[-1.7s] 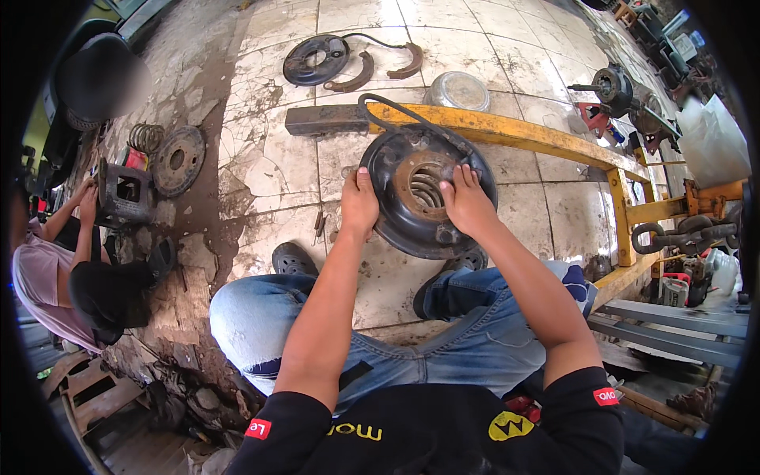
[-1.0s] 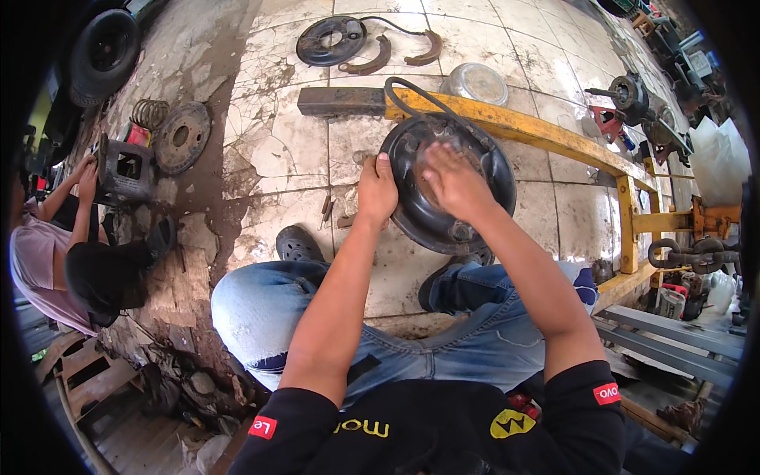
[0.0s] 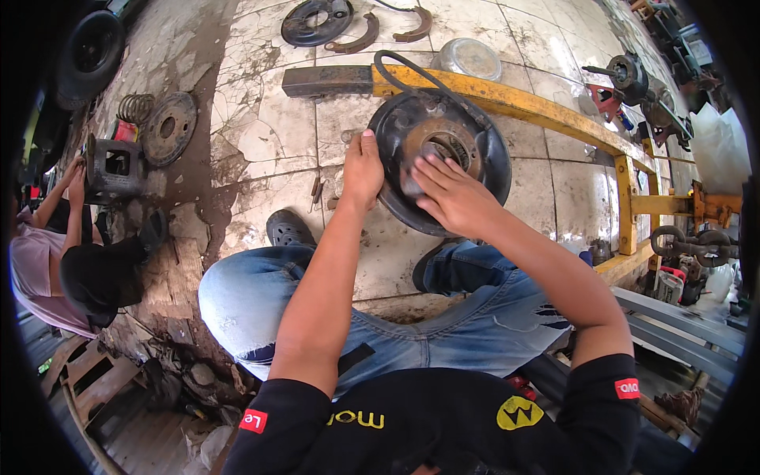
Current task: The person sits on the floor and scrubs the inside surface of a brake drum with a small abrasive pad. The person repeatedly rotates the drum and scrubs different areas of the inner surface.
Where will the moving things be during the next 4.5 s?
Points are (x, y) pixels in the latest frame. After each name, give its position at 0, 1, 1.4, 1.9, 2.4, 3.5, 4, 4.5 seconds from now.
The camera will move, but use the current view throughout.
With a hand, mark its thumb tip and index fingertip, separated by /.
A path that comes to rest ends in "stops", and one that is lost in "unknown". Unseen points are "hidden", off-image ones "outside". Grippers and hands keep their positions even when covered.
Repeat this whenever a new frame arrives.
small brown abrasive pad: (418, 176) (445, 159) (515, 141) (511, 138) (468, 157) (445, 126) (437, 169) (427, 144)
right hand: (422, 201)/(417, 171) (445, 186)/(439, 163) (533, 132)/(514, 137) (529, 136)/(510, 141) (453, 180)/(461, 157) (430, 149)/(434, 128) (426, 208)/(428, 169) (413, 178)/(423, 141)

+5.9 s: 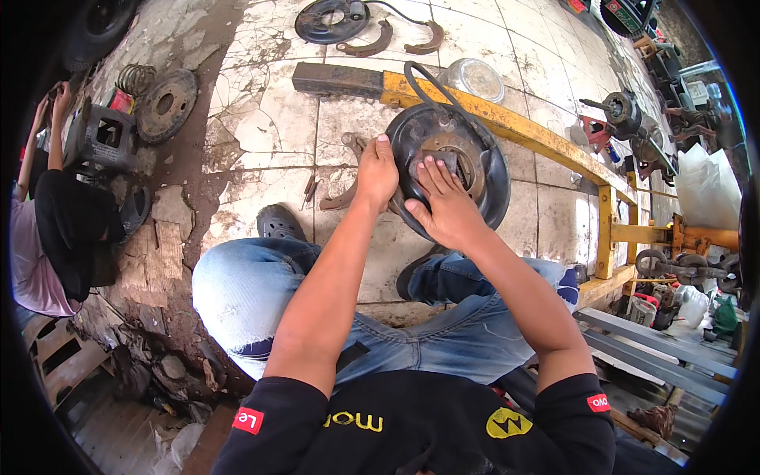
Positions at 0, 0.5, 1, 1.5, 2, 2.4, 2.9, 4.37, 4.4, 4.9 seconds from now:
small brown abrasive pad: (436, 164) (439, 143) (435, 153) (451, 194) (460, 199) (478, 187) (459, 196) (467, 198) (466, 196) (436, 181)
right hand: (409, 198)/(425, 162) (406, 174)/(430, 141) (411, 187)/(427, 151) (443, 240)/(438, 200) (450, 242)/(450, 200) (441, 225)/(462, 186) (432, 240)/(456, 195) (460, 232)/(458, 201) (457, 232)/(456, 199) (425, 225)/(427, 183)

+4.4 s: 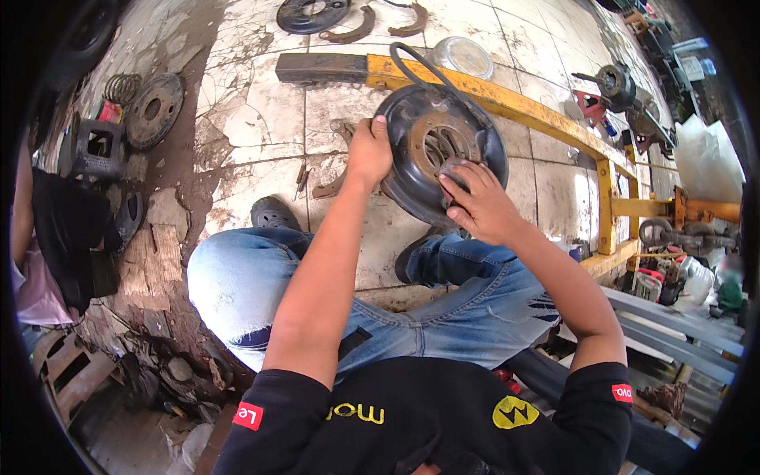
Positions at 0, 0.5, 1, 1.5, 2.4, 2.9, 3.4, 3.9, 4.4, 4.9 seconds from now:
small brown abrasive pad: (456, 173) (425, 160) (423, 159) (426, 140) (433, 129) (450, 128) (445, 127) (426, 134) (423, 152) (448, 186)
right hand: (450, 211)/(447, 178) (417, 206)/(416, 163) (415, 200)/(417, 160) (411, 174)/(419, 139) (407, 159)/(425, 128) (422, 150)/(444, 122) (411, 163)/(425, 128) (408, 162)/(424, 130) (408, 188)/(422, 149) (436, 224)/(446, 182)

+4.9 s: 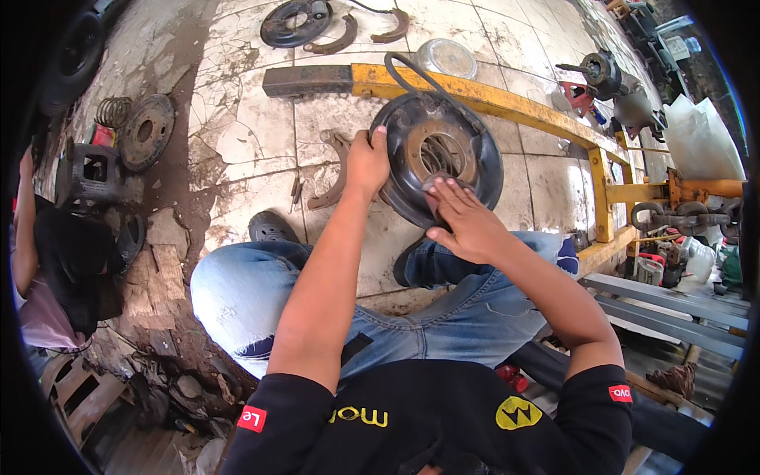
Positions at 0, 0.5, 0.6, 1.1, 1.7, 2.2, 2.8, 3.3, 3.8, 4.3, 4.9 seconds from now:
small brown abrasive pad: (441, 189) (453, 165) (455, 161) (465, 141) (429, 132) (414, 162) (430, 133) (439, 131) (455, 129) (472, 159) (465, 133)

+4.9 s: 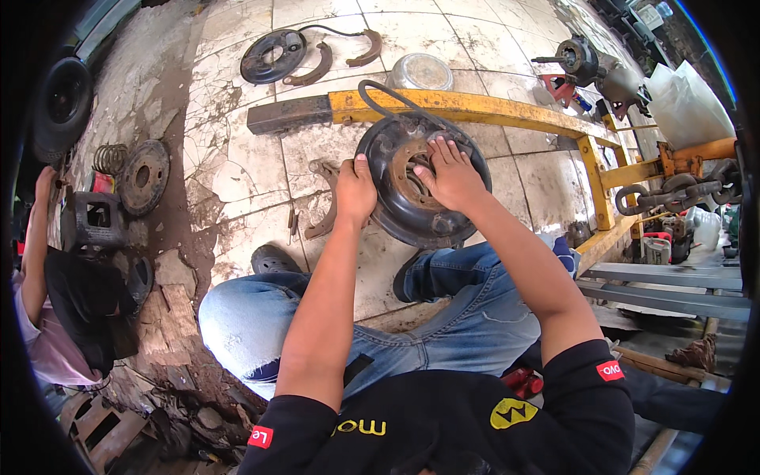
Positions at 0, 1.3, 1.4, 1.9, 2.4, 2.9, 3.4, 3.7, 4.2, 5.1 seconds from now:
small brown abrasive pad: (442, 146) (422, 184) (425, 186) (426, 190) (450, 179) (426, 173) (436, 165) (445, 180) (426, 177) (448, 184)
right hand: (409, 172)/(427, 144) (418, 199)/(429, 198) (423, 200)/(435, 200) (426, 208)/(437, 200) (463, 210)/(443, 195) (426, 151)/(422, 151) (441, 180)/(446, 171) (460, 196)/(446, 186) (426, 173)/(420, 170) (463, 194)/(448, 180)

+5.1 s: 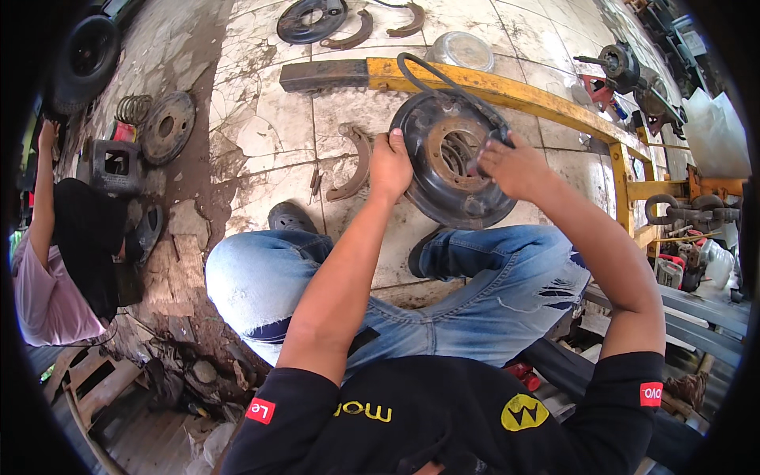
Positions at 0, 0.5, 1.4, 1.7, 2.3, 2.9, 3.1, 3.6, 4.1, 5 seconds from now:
small brown abrasive pad: (480, 163) (453, 148) (481, 162) (475, 174) (452, 163) (444, 169) (442, 149) (439, 153) (446, 144) (437, 136)
right hand: (494, 174)/(480, 158) (447, 146)/(442, 143) (486, 185)/(475, 164) (476, 196)/(468, 164) (442, 208)/(444, 164) (440, 208)/(445, 169) (429, 191)/(441, 151) (430, 194)/(436, 154) (436, 177)/(443, 145) (424, 159)/(441, 129)

